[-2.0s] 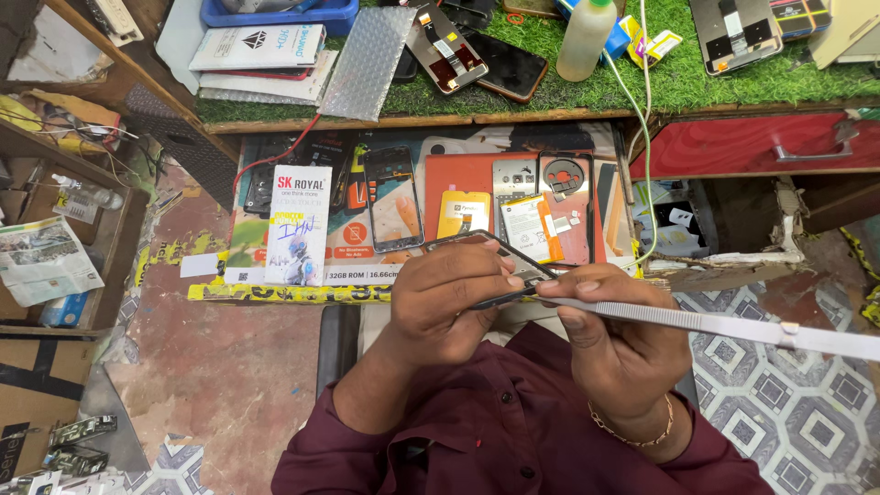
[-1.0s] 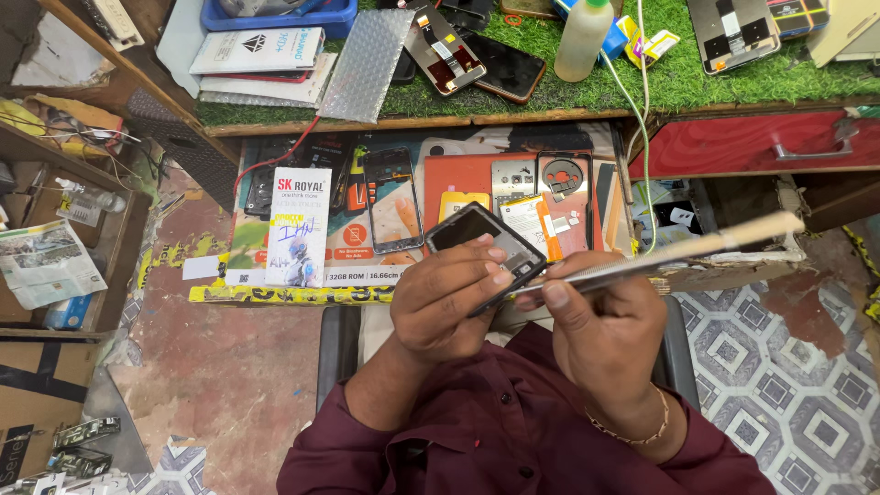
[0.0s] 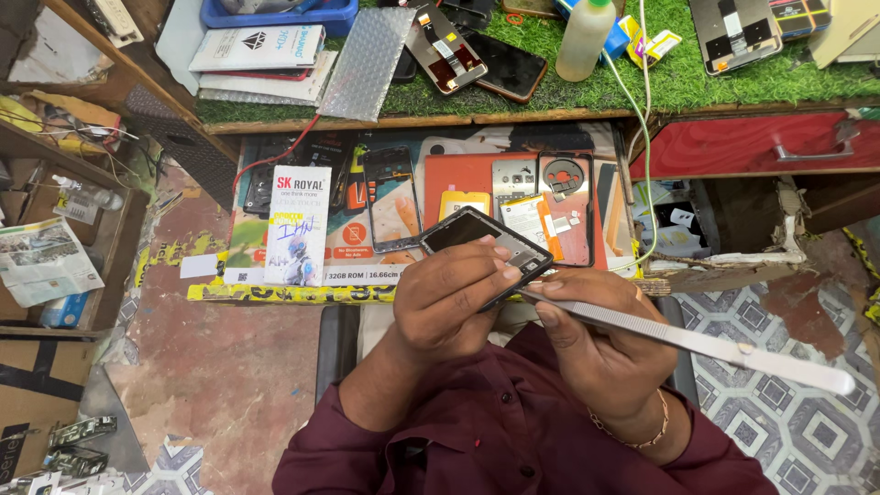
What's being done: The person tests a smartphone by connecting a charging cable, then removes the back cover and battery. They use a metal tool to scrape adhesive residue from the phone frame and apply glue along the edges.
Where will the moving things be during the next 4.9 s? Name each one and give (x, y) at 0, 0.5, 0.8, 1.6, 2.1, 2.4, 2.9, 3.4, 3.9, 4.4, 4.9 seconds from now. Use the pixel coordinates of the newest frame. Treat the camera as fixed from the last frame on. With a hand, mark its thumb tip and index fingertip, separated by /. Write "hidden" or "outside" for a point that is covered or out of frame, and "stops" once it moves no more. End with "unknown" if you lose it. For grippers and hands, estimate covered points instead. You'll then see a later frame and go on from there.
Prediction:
black phone frame: (485, 254) (489, 296) (489, 288) (470, 318) (569, 360) (510, 274) (517, 278) (522, 279) (506, 268) (510, 270) (501, 269)
long metal tweezers: (685, 338) (648, 295) (632, 256) (639, 218) (724, 238) (709, 287) (642, 224) (755, 242) (725, 328) (710, 338) (708, 360)
left hand: (501, 281)/(514, 271) (486, 301)/(501, 288) (486, 302)/(496, 283) (475, 333)/(487, 322) (529, 404)/(568, 386) (546, 299)/(532, 265) (537, 311)/(489, 232) (527, 305)/(523, 280) (524, 300)/(528, 281) (529, 305)/(532, 286) (517, 303)/(529, 282)
right hand: (542, 301)/(558, 285) (537, 302)/(531, 288) (543, 288)/(523, 284) (598, 271)/(553, 283) (685, 257)/(634, 262) (651, 299)/(608, 284) (633, 244)/(589, 258) (725, 272)/(704, 216) (626, 306)/(668, 292) (600, 306)/(633, 295) (557, 312)/(576, 294)

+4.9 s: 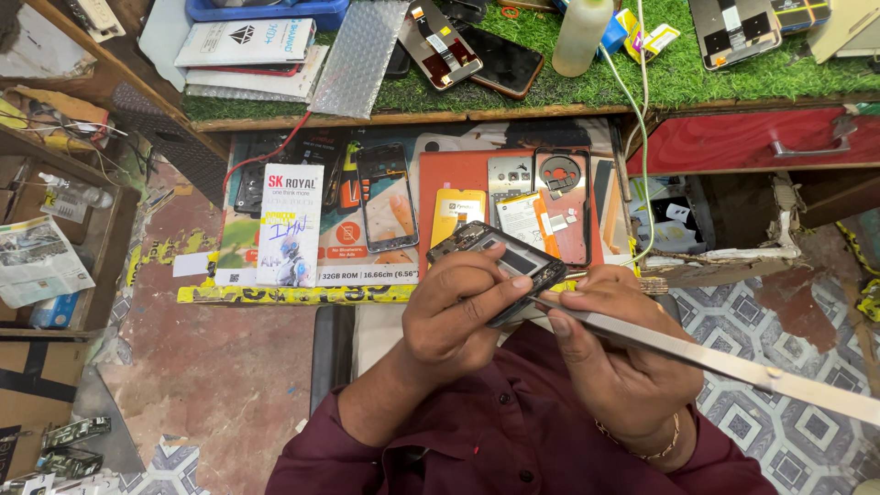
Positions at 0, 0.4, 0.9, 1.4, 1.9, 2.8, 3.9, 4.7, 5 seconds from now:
black phone frame: (498, 267) (499, 283) (502, 285) (513, 301) (503, 257) (499, 245) (492, 245) (502, 250) (514, 259)
long metal tweezers: (708, 359) (672, 324) (717, 298) (763, 417) (731, 395) (717, 379) (724, 389) (701, 402) (710, 409)
left hand: (515, 300)/(527, 280) (472, 305)/(519, 289) (486, 306)/(509, 295) (506, 363)/(538, 364) (511, 300)/(536, 287) (515, 288)/(540, 279) (507, 291)/(530, 268) (517, 283)/(524, 267) (527, 299)/(533, 287)
right hand: (555, 310)/(574, 292) (549, 306)/(543, 295) (611, 327)/(587, 314) (749, 433)/(711, 405) (659, 383)/(656, 338) (601, 324)/(601, 304) (596, 318)/(603, 301) (609, 329)/(622, 307) (656, 372)/(676, 342)

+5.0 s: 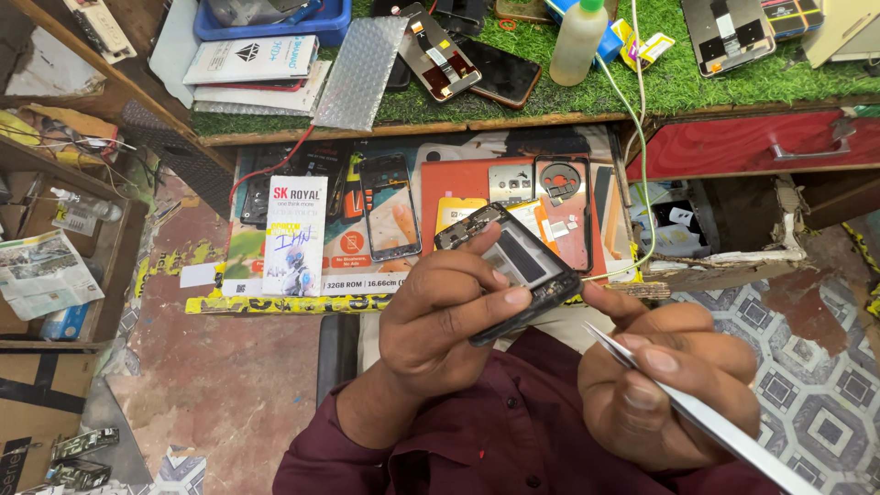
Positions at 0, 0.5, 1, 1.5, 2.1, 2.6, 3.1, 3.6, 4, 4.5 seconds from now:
black phone frame: (507, 269) (536, 329) (513, 277) (509, 272) (499, 269) (498, 281) (512, 288) (537, 379) (396, 259) (455, 243)
long metal tweezers: (701, 415) (660, 472) (621, 409) (629, 380) (646, 376) (642, 370) (690, 321) (676, 241) (541, 207) (526, 192)
left hand: (521, 308)/(525, 297) (541, 408)/(557, 408) (522, 319)/(527, 309) (525, 309)/(524, 294) (527, 307)/(530, 289) (476, 306)/(519, 290) (479, 313)/(523, 301) (493, 473)/(511, 472) (399, 262)/(389, 237) (392, 231)/(385, 219)
right hand: (648, 379)/(667, 349) (720, 434)/(745, 427) (622, 402)/(631, 376) (589, 348)/(602, 328) (573, 325)/(581, 316) (549, 326)/(545, 302) (694, 348)/(635, 318) (677, 252)/(645, 250) (566, 240)/(577, 230) (523, 250)/(527, 202)

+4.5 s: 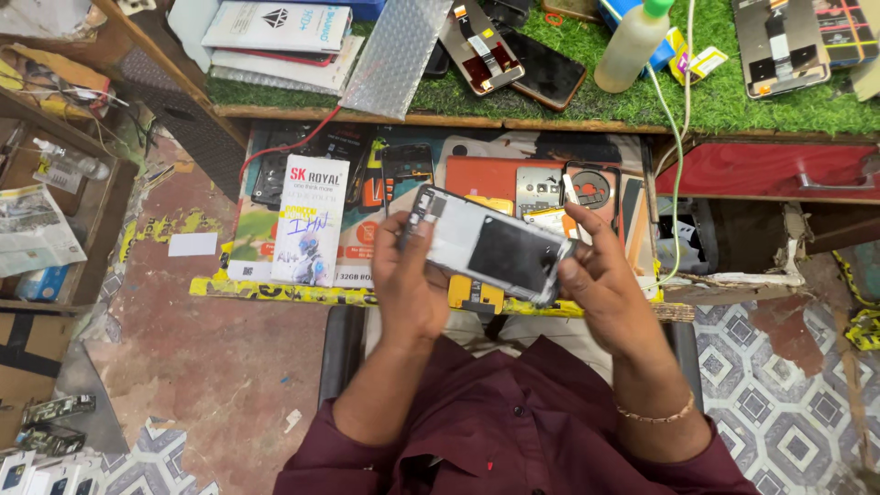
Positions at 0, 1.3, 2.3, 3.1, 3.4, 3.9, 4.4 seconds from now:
black phone frame: (485, 246) (526, 285) (570, 319) (606, 324) (573, 259) (553, 244) (570, 297)
yellow glue tube with blue nozzle: (693, 59) (736, 46) (698, 210) (691, 182) (665, 209) (649, 224) (652, 221)
left hand: (423, 228)/(414, 214) (487, 209)/(555, 191) (496, 197)/(601, 192) (511, 199)/(648, 199) (480, 153)/(612, 149) (446, 147)/(595, 142) (467, 192)/(580, 145)
right hand: (557, 261)/(562, 211) (725, 58)/(747, 56) (705, 241)/(720, 204) (714, 233)/(693, 189) (661, 238)/(669, 197) (651, 240)/(666, 199) (649, 239)/(666, 195)

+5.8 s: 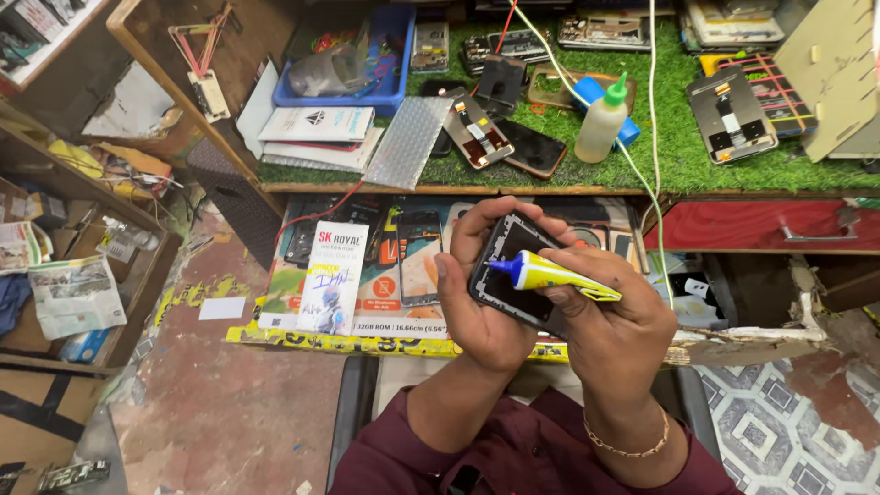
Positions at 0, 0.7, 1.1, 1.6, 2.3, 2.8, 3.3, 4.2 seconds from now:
black phone frame: (529, 279) (540, 271) (540, 273) (537, 274) (529, 291) (536, 322) (533, 325) (525, 316)
yellow glue tube with blue nozzle: (553, 276) (535, 299) (535, 301) (530, 309) (540, 304) (541, 308) (542, 315) (549, 348)
left hand: (440, 257)/(509, 211) (452, 275)/(485, 224) (449, 275)/(485, 227) (449, 272)/(487, 225) (455, 255)/(518, 227) (469, 251)/(535, 232) (472, 241)/(537, 231) (468, 226)/(530, 223)
right hand: (546, 286)/(557, 259) (532, 299)/(544, 273) (532, 299)/(545, 277) (535, 304)/(537, 286) (549, 297)/(545, 281) (564, 299)/(548, 289) (557, 308)/(547, 296) (569, 343)/(555, 325)

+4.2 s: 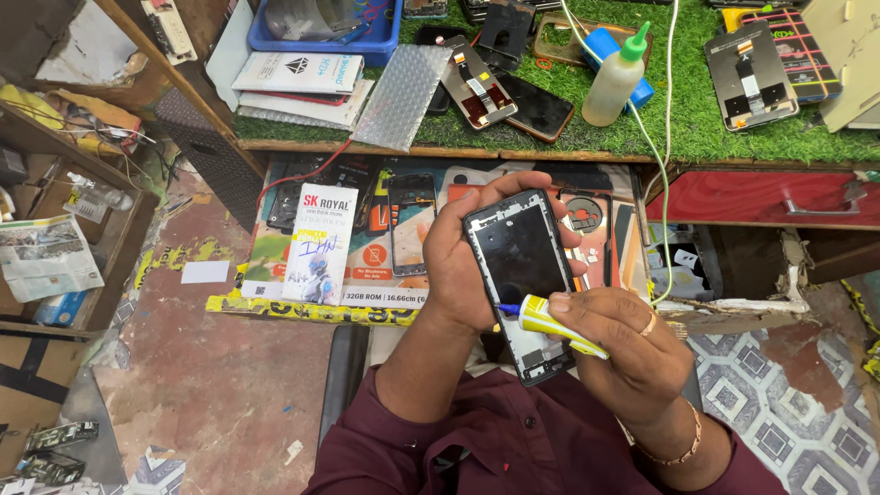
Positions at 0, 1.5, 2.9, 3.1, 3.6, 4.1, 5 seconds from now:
black phone frame: (528, 286) (549, 239) (573, 243) (573, 242) (574, 245) (573, 247) (574, 255)
yellow glue tube with blue nozzle: (553, 322) (622, 262) (542, 284) (544, 284) (544, 287) (545, 292) (557, 305)
left hand: (471, 186)/(541, 185) (481, 166)/(567, 175) (514, 226)/(556, 234) (514, 227)/(560, 233) (517, 226)/(560, 235) (518, 228)/(564, 232) (521, 230)/(568, 235)
right hand: (574, 316)/(562, 298) (620, 282)/(621, 259) (533, 290)/(550, 269) (533, 292)/(549, 271) (534, 293)/(552, 273) (536, 298)/(550, 276) (551, 305)/(562, 290)

